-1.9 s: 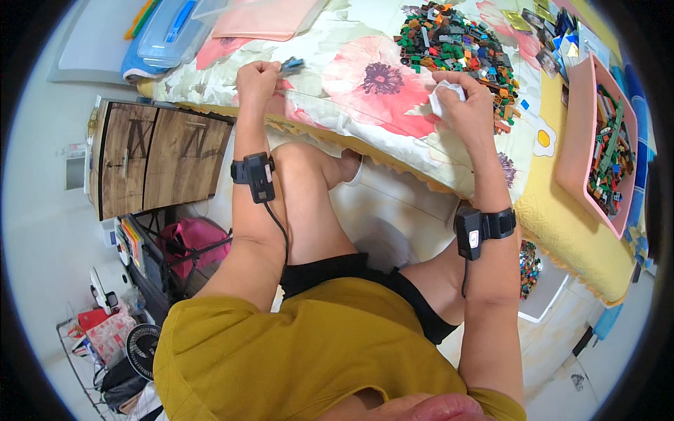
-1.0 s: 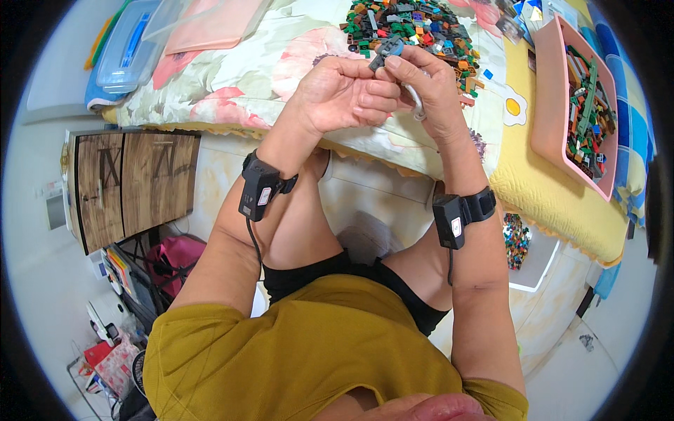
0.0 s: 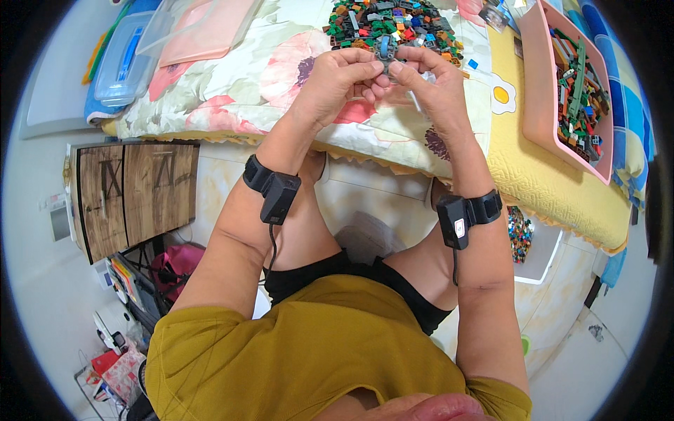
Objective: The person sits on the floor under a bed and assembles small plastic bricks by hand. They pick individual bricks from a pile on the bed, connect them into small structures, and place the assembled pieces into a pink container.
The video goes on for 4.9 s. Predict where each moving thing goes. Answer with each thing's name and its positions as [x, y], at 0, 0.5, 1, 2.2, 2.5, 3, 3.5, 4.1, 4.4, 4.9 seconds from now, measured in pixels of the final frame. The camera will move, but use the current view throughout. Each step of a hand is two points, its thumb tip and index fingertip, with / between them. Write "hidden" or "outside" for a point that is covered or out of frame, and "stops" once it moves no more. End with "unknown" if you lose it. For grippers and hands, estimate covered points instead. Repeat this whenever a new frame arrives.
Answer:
gray and blue brick assembly: [384, 53] [382, 48] [375, 42] [390, 59] [389, 59] [387, 51] [387, 50] [391, 50] stops
crumpled white tissue: [417, 95] [422, 98] [420, 101] [417, 81] [416, 84] [424, 84] [410, 103] [404, 107] [410, 104] [427, 106]
left hand: [378, 65]/[382, 70] [375, 61]/[379, 66] [371, 55]/[373, 59] [389, 67]/[393, 50] [390, 68]/[397, 52] [376, 51]/[393, 40] [370, 48]/[392, 47] [367, 36]/[394, 45] [363, 33]/[388, 48] [369, 35]/[390, 52]
right hand: [394, 66]/[395, 54] [406, 74]/[396, 55] [404, 75]/[392, 63] [395, 73]/[404, 69] [393, 76]/[405, 69] [400, 69]/[408, 59] [399, 70]/[405, 67] [408, 62]/[410, 69] [408, 60]/[401, 71] [419, 56]/[408, 73]

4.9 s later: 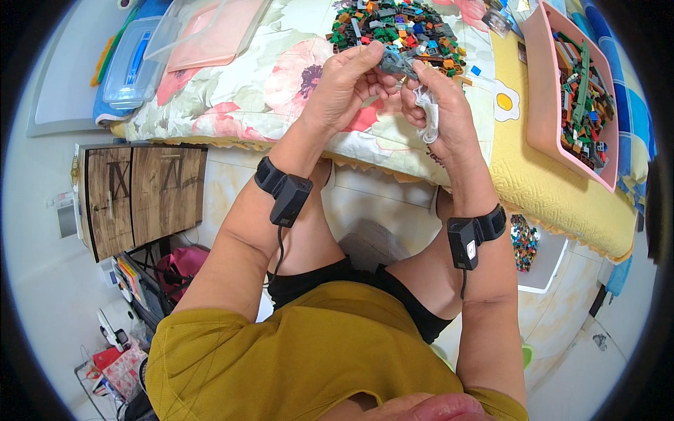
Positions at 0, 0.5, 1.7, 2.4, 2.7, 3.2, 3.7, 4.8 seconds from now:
gray and blue brick assembly: [394, 62] [397, 58] [387, 58] [388, 56] [385, 57] [375, 66] [386, 65] [393, 62]
crumpled white tissue: [428, 114] [433, 109] [424, 119] [420, 112] [417, 109] [411, 107] [424, 113] [432, 107]
left hand: [369, 43]/[390, 60] [374, 44]/[386, 60] [368, 42]/[377, 49] [369, 46]/[374, 52] [365, 44]/[373, 53] [369, 48]/[364, 56] [374, 44]/[365, 60] [362, 42]/[379, 48]
right hand: [419, 64]/[409, 81] [428, 59]/[411, 74] [404, 80]/[395, 77] [407, 69]/[396, 74] [407, 68]/[396, 76] [387, 78]/[386, 82] [408, 67]/[403, 76] [421, 61]/[415, 67]

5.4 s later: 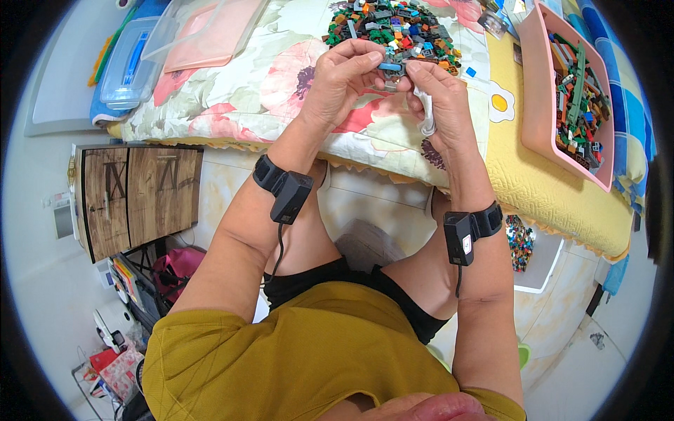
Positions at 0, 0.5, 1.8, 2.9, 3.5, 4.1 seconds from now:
gray and blue brick assembly: [391, 68] [386, 73] [383, 73] [335, 53] [342, 40] [347, 30]
crumpled white tissue: [425, 111] [422, 112] [402, 104] [447, 45] [428, 55] [405, 67]
left hand: [375, 55]/[381, 52] [374, 57]/[383, 58] [379, 64]/[381, 65] [324, 42]/[328, 45] [330, 32]/[337, 35] [333, 22]/[339, 27]
right hand: [412, 63]/[404, 67] [406, 71]/[399, 72] [397, 89]/[392, 82] [433, 35]/[434, 30] [398, 27]/[394, 13] [383, 42]/[383, 38]

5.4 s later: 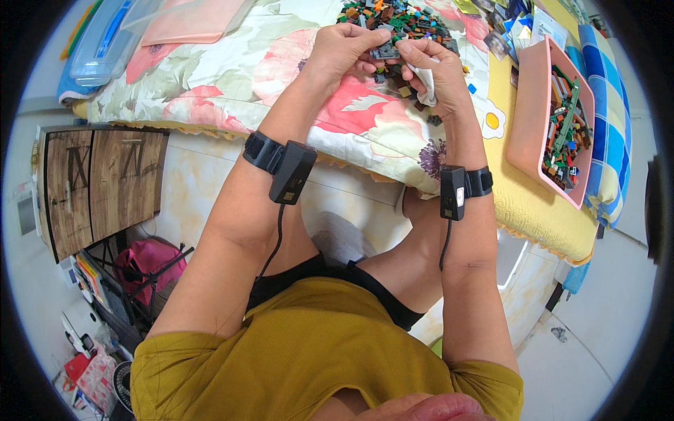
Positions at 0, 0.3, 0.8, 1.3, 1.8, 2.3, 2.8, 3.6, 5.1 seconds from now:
gray and blue brick assembly: [383, 44] [375, 35] [371, 27] [373, 28] [376, 27] [378, 29] [387, 34] [394, 40] [397, 38]
long gray brick: [386, 53] [381, 54] [380, 58] [388, 49] [392, 50] [399, 51] [404, 51] [403, 52] [398, 53]
left hand: [385, 36]/[377, 43] [367, 24]/[371, 35] [358, 20]/[379, 31] [356, 20]/[374, 30] [360, 16]/[377, 24] [362, 15]/[372, 26] [371, 20]/[378, 32] [384, 28]/[388, 33] [393, 45]/[392, 35]
right hand: [401, 45]/[402, 48] [398, 45]/[397, 50] [399, 45]/[395, 53] [408, 43]/[402, 43] [409, 58]/[408, 44] [410, 65]/[414, 47] [415, 62]/[420, 53] [412, 60]/[419, 45] [408, 60]/[412, 49]

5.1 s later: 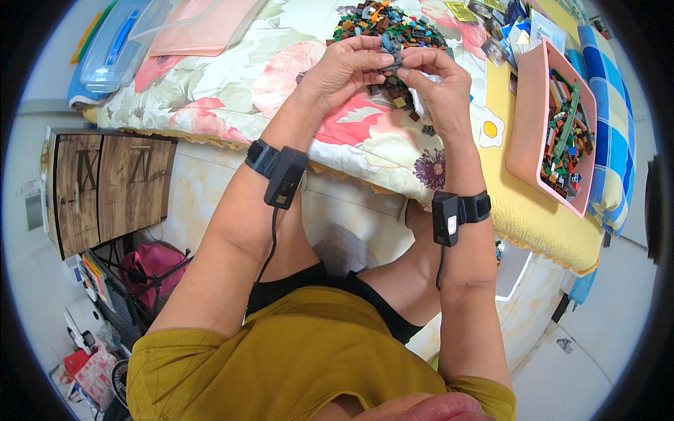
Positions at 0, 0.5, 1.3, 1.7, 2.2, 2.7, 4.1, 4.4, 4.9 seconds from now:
gray and blue brick assembly: [391, 48] [389, 50] [389, 49] [398, 54] [394, 46] [397, 45] [380, 43] [388, 52] [412, 103]
crumpled white tissue: [420, 99] [414, 99] [421, 100] [422, 109] [422, 106] [424, 107] [472, 68] [464, 67] [450, 65]
long gray brick: [392, 64] [388, 68] [394, 64] [399, 64] [396, 60] [399, 59] [384, 44] [391, 53] [414, 105]
left hand: [387, 56]/[386, 46] [389, 59]/[387, 58] [379, 55]/[383, 60] [390, 64]/[386, 61] [384, 56]/[389, 46] [385, 49]/[390, 47] [364, 40]/[375, 40] [371, 47]/[384, 41] [401, 87]/[413, 89]
right hand: [402, 71]/[405, 59] [401, 75]/[402, 67] [404, 73]/[408, 61] [403, 70]/[405, 56] [403, 70]/[407, 52] [405, 67]/[408, 54] [462, 61]/[464, 50] [438, 63]/[442, 47] [436, 68]/[435, 53]

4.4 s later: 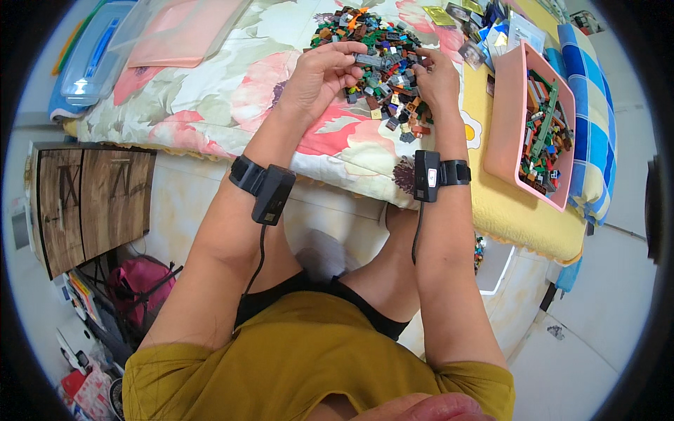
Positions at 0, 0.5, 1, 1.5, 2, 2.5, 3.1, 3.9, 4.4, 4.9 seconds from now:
gray and blue brick assembly: [365, 60] [390, 111] [388, 122] [374, 122] [310, 48] [344, 62] [366, 63] [373, 72] [379, 80] hidden
crumpled white tissue: [441, 71] [427, 70] [429, 66] [432, 61] hidden hidden [412, 105] [423, 102] [410, 106] [399, 112]
long gray brick: [369, 61] [391, 113] [388, 125] [376, 125] [313, 47] [346, 63] [368, 64] [375, 73] [381, 84] hidden
small gray brick: hidden hidden hidden hidden [369, 85] [388, 61] [379, 55] [402, 59] [386, 60] hidden
left hand: [348, 56]/[361, 49] [378, 95]/[390, 96] [382, 111]/[391, 111] [371, 113]/[380, 112] [295, 43]/[309, 39] [326, 59]/[338, 53] [350, 56]/[361, 50] [360, 54]/[372, 58] [371, 58]/[376, 67] [379, 77]/[376, 80]
right hand: [415, 68]/[419, 52] [413, 73]/[412, 58] [404, 63]/[398, 49] [420, 56]/[420, 49] [372, 90]/[374, 74] [392, 66]/[390, 54] [390, 63]/[392, 55] [414, 53]/[408, 59] [396, 54]/[391, 63] [377, 58]/[378, 55]

